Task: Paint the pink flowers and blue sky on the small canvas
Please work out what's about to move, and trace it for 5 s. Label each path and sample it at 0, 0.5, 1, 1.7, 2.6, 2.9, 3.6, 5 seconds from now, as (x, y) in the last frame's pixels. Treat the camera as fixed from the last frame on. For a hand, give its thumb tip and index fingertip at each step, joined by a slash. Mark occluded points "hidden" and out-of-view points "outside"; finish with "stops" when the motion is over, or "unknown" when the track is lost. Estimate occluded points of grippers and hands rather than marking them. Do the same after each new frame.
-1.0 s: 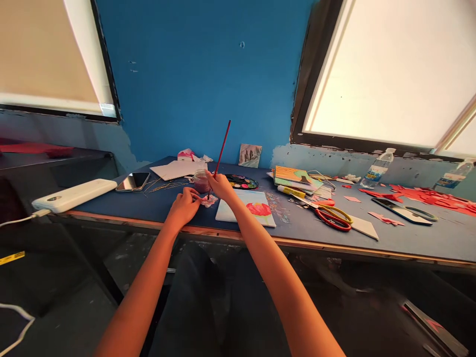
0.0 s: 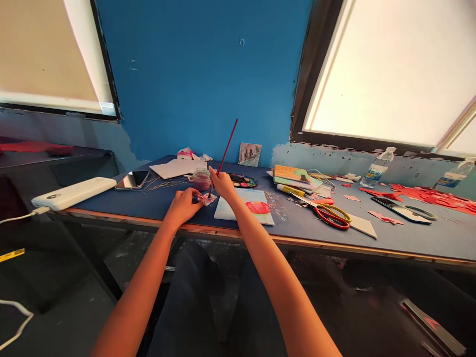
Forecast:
long red paintbrush: (223, 158) (222, 157) (214, 159) (221, 161) (220, 162) (224, 159) (211, 160) (219, 157)
left hand: (205, 200)/(200, 197) (202, 199)/(199, 196) (200, 200)/(199, 196) (201, 200)/(198, 197) (202, 200)/(198, 197) (202, 200)/(198, 197) (192, 198)/(189, 190) (199, 200)/(201, 192)
right hand: (208, 169)/(212, 187) (204, 169)/(211, 187) (202, 171)/(213, 188) (206, 172)/(210, 188) (206, 173)/(212, 189) (206, 172)/(212, 188) (197, 177)/(207, 194) (205, 172)/(214, 190)

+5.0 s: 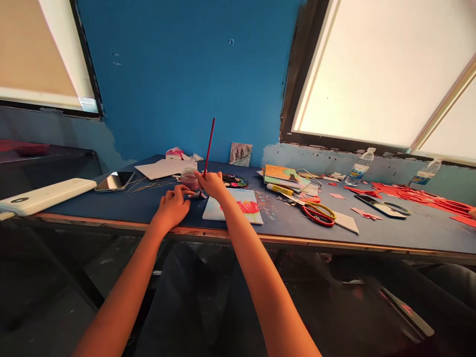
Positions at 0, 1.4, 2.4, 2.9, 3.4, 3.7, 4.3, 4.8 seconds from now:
long red paintbrush: (207, 157) (213, 164) hidden hidden (212, 160) (212, 163) (220, 162) (218, 164)

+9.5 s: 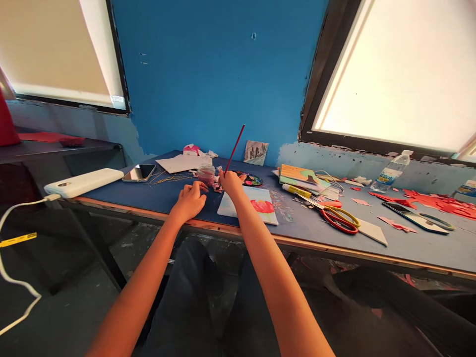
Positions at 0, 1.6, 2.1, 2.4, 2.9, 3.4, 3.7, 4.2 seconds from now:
long red paintbrush: (231, 158) (227, 161) (243, 158) (242, 162) (252, 161) (249, 159) (253, 157) (304, 164)
left hand: (202, 197)/(206, 191) (204, 197)/(209, 190) (219, 156)/(222, 156) (219, 161)/(212, 159) (215, 156)/(211, 159) (221, 169)/(210, 163) (218, 165)/(205, 155) (231, 179)/(235, 179)
right hand: (221, 171)/(221, 183) (216, 171)/(220, 183) (231, 166)/(229, 179) (224, 168)/(225, 184) (232, 159)/(226, 177) (231, 159)/(226, 177) (233, 155)/(227, 175) (290, 162)/(284, 178)

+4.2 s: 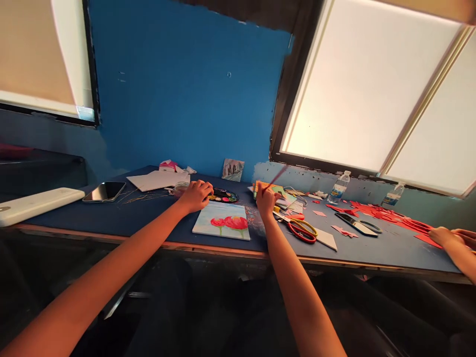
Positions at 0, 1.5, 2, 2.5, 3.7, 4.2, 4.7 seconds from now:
long red paintbrush: (271, 182) (272, 193) (272, 188) (233, 170) (148, 149) (179, 155) (176, 163)
small thin dark paintbrush: hidden hidden (211, 191) (217, 192) (255, 183) (244, 189) (206, 183)
left hand: (208, 197)/(211, 196) (203, 199)/(204, 192) (212, 194)/(210, 194) (219, 197)/(214, 186) (186, 163)/(192, 176) (187, 177)/(184, 185) (182, 168)/(183, 173)
right hand: (260, 180)/(256, 194) (256, 188)/(254, 196) (257, 184)/(254, 195) (218, 169)/(222, 183) (261, 176)/(256, 185) (240, 178)/(243, 189) (203, 172)/(205, 184)

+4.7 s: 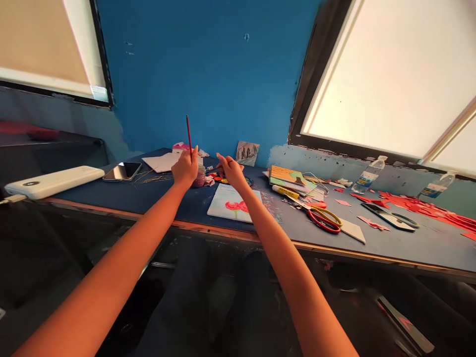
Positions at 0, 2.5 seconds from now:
small thin dark paintbrush: (221, 166) (231, 175)
right hand: (218, 153)/(219, 167) (225, 171)/(228, 180)

